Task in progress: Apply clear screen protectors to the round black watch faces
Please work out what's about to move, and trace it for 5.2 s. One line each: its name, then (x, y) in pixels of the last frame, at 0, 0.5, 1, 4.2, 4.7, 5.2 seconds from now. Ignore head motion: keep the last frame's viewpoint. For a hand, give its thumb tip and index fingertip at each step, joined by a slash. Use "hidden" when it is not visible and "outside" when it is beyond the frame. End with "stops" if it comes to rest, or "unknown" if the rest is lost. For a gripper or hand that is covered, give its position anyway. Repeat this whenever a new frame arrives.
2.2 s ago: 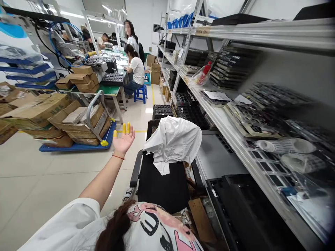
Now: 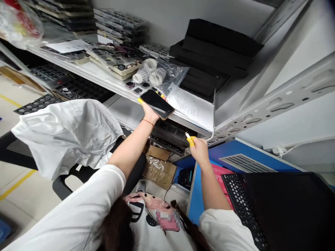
smartphone in a case: (157, 104) (77, 139) outside outside outside outside
white charging cable: (205, 139) (162, 151) hidden hidden hidden hidden
left hand: (141, 97)/(160, 94) (28, 120)/(79, 121) outside outside outside outside
right hand: (187, 141)/(186, 144) (108, 145)/(108, 145) outside unknown

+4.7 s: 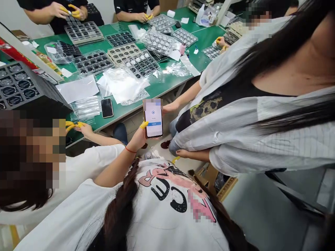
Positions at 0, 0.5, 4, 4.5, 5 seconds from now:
smartphone in a case: (153, 118) (153, 107) (175, 43) stops
left hand: (150, 122)/(155, 119) (154, 111)/(152, 105) (166, 53)/(166, 53) (160, 72)/(157, 76) (155, 84)/(154, 87)

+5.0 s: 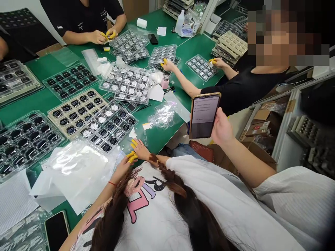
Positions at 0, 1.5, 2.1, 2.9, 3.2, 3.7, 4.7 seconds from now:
smartphone in a case: (204, 116) (204, 116) (204, 116) (149, 89) (148, 90) (146, 92) (138, 107)

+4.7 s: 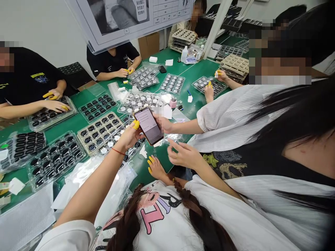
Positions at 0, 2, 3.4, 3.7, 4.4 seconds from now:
smartphone in a case: (149, 126) (136, 141) (145, 157) (144, 155) (142, 156)
left hand: (143, 121)/(145, 120) (129, 134)/(136, 130) unknown
right hand: (173, 154)/(162, 151) (153, 164)/(154, 165) (152, 158)/(152, 152) (153, 157)/(151, 152) (150, 153)/(147, 151)

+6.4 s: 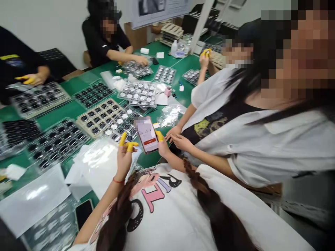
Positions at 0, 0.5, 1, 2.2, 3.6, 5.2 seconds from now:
left hand: (133, 143)/(125, 133) (114, 123)/(126, 122) (129, 133)/(134, 131) (136, 133)/(135, 127) (154, 141)/(150, 129) (144, 136)/(144, 129)

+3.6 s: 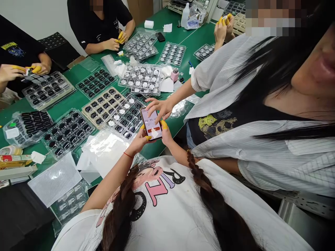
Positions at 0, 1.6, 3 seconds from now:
smartphone in a case: (152, 123) (144, 127) (143, 128)
left hand: (154, 137)/(151, 122) (143, 132)/(144, 122) (140, 135)/(143, 125)
right hand: (158, 107)/(155, 118) (162, 122)/(149, 124) (145, 107)/(144, 118)

